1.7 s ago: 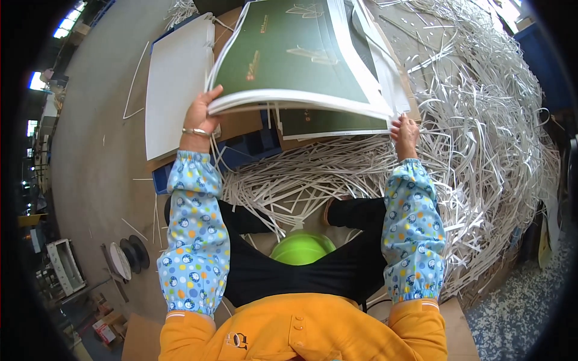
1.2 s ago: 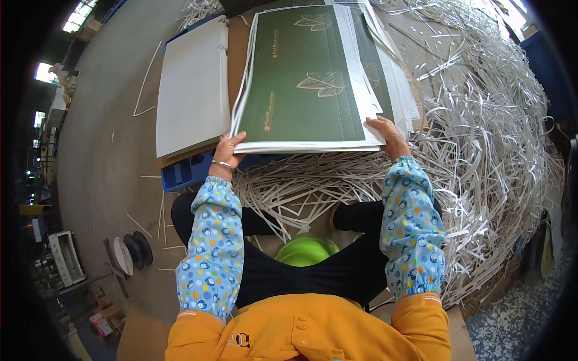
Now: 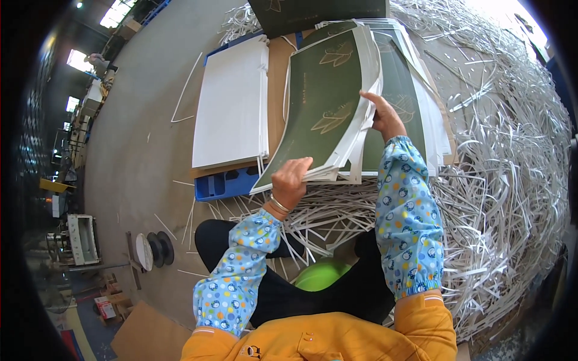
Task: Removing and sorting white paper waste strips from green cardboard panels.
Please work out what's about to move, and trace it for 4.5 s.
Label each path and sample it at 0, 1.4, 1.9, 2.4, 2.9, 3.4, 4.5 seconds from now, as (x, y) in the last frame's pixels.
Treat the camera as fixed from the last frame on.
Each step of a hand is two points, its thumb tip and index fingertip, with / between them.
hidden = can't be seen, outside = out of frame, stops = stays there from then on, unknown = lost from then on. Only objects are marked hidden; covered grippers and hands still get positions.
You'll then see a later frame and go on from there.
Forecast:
stack of green cardboard panels with white backs: (323, 106) (131, 228) (97, 310) outside outside (485, 276) (324, 217)
left hand: (301, 171)/(310, 159) outside outside/(120, 359) (144, 325)/(124, 315) outside (412, 261)/(409, 242) (266, 212)/(261, 202)
right hand: (365, 89)/(359, 92) (90, 285)/(93, 275) unknown

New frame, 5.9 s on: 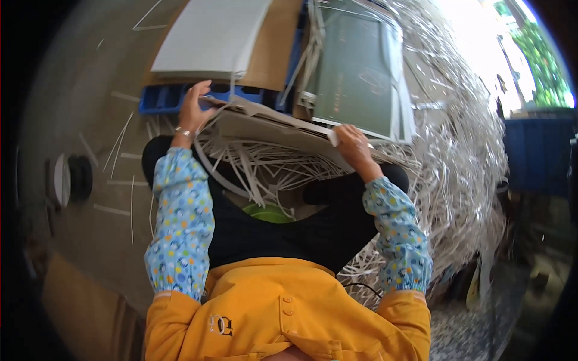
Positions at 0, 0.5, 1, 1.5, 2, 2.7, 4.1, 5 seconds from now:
stack of green cardboard panels with white backs: (280, 129) (327, 143) (343, 148) (344, 140) (336, 136) (336, 137) (291, 130) (290, 137)
left hand: (214, 108)/(212, 85) (255, 114)/(256, 113) (249, 115)/(258, 107) (259, 114)/(261, 108) (263, 111)/(266, 107) (288, 117)/(284, 113) (208, 91)/(219, 96) (241, 114)/(240, 109)
right hand: (341, 137)/(338, 133) (401, 146)/(414, 137) (428, 184)/(419, 174) (420, 163)/(407, 152) (409, 157)/(399, 150) (413, 161)/(399, 153) (341, 129)/(348, 128) (341, 134)/(352, 131)

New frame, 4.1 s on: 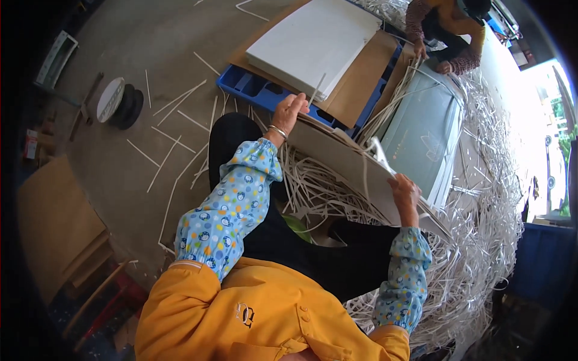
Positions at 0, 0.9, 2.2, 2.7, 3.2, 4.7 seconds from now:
left hand: (300, 96)/(304, 105) (314, 130)/(315, 125) (317, 139)/(315, 139) (317, 139)/(314, 141) (313, 135)/(314, 134) (293, 147)/(288, 145)
right hand: (391, 180)/(397, 181) (389, 184)/(399, 186) (327, 143)/(331, 144) (324, 142)/(329, 146) (373, 134)/(373, 130) (405, 179)/(408, 180)

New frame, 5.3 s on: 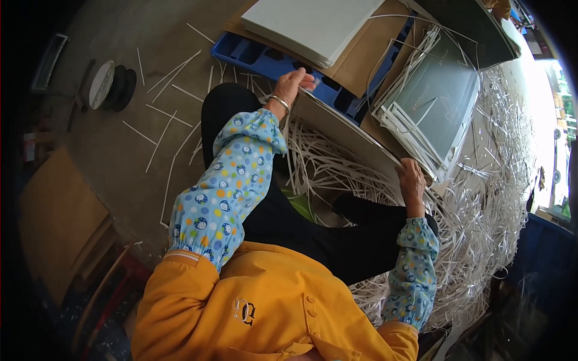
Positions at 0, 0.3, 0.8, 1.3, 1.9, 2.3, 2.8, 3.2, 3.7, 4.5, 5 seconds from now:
stack of green cardboard panels with white backs: (352, 140) (356, 137) (357, 134) (355, 136) (372, 148) (379, 156) (385, 159) (409, 165) (448, 119) (367, 127) (341, 135)
left hand: (306, 70)/(312, 79) (259, 63)/(262, 68) (328, 90)/(293, 66) (319, 82)/(302, 72) (378, 155)/(388, 144) (380, 143)/(387, 144) (392, 159)/(392, 160) (399, 144)/(395, 139) (384, 67)/(386, 60) (392, 123)/(392, 118) (335, 92)/(331, 70)
right hand: (399, 167)/(402, 165) (407, 163)/(411, 164) (400, 166)/(405, 166) (404, 168)/(408, 165) (393, 166)/(397, 167) (435, 219)/(446, 210) (368, 283)/(369, 285) (424, 262)/(440, 266) (415, 220)/(413, 220) (442, 203)/(455, 198) (386, 158)/(393, 161)

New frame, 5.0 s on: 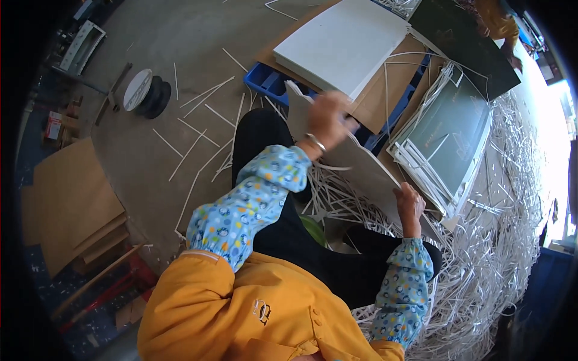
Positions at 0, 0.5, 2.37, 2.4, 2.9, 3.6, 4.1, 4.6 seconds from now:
stack of green cardboard panels with white backs: (357, 167) (351, 155) (443, 55) (437, 46) (351, 4) (338, 49) stops
left hand: (352, 125)/(350, 104) (306, 87)/(297, 90) (373, 124)/(384, 126) (369, 113)/(383, 112) (294, 35)/(293, 30) (316, 71)/(314, 75) (282, 55)/(274, 54) (282, 61)/(271, 53)
right hand: (397, 190)/(404, 193) (408, 192)/(415, 195) (518, 74)/(518, 75) (515, 62)/(515, 64) (409, 1)/outside (355, 88)/(363, 88) (350, 96)/(359, 97) (346, 99)/(355, 98)

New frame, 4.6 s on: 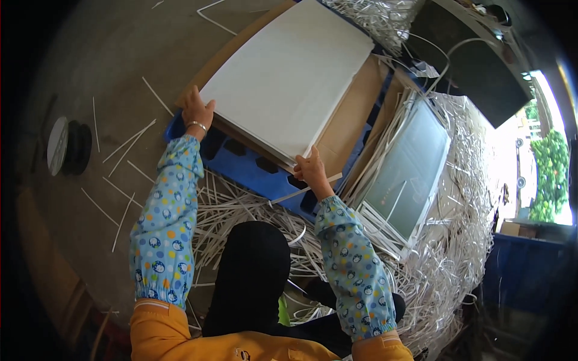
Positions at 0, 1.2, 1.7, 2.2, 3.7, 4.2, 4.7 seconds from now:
stack of green cardboard panels with white backs: (287, 77) (308, 99) stops
stack of green cardboard panels with white trim: (405, 171) (405, 171) (405, 171) (401, 176) (403, 184) (407, 187) (391, 198)
left hand: (212, 101)/(197, 88) (335, 218)/(339, 207) (348, 191)/(346, 184) (355, 184)/(345, 177) (357, 200)/(348, 191) (372, 195)/(354, 186) (320, 199)/(316, 195)
right hand: (298, 157)/(309, 150) (343, 217)/(340, 212) (402, 210)/(398, 207) (405, 212)/(403, 210) (411, 216)/(407, 215) (414, 220)/(411, 219) (404, 245)/(401, 248)

